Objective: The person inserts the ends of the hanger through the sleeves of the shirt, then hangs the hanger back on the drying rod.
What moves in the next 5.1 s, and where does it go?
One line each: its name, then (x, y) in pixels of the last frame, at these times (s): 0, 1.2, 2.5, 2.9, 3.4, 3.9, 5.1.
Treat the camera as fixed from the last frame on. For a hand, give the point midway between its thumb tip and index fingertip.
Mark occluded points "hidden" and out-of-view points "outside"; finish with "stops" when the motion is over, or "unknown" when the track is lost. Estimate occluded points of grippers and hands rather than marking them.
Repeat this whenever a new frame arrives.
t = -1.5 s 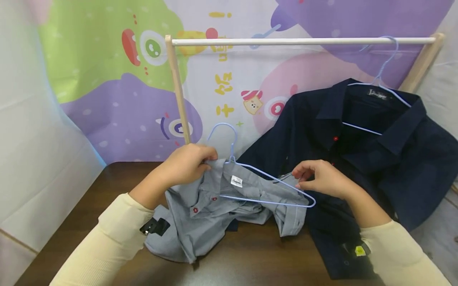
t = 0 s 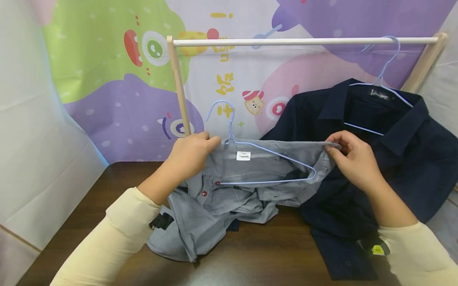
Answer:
gray button-up shirt: (229, 197) (232, 195) (233, 194) (234, 193) (234, 193) (237, 193) (241, 186)
light blue wire hanger: (235, 158) (238, 156) (229, 150) (224, 149) (226, 151) (233, 149) (258, 142)
left hand: (207, 148) (210, 151) (202, 147) (198, 142) (201, 141) (209, 139) (200, 139)
right hand: (320, 145) (277, 170) (269, 172) (302, 157) (293, 176) (299, 148) (285, 133)

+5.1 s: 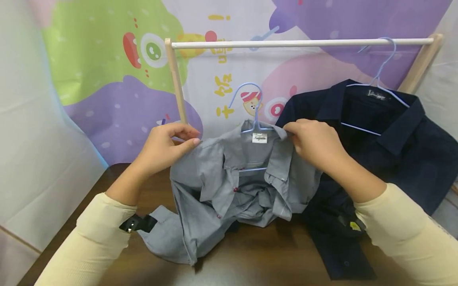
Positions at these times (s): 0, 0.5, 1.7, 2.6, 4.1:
gray button-up shirt: (240, 187) (248, 179) (279, 159) (298, 146) (282, 156)
light blue wire hanger: (256, 143) (273, 127) (317, 103) (333, 85) (302, 96)
left hand: (199, 140) (186, 161) (188, 160) (178, 115) (185, 117)
right hand: (283, 133) (298, 125) (338, 109) (363, 89) (328, 100)

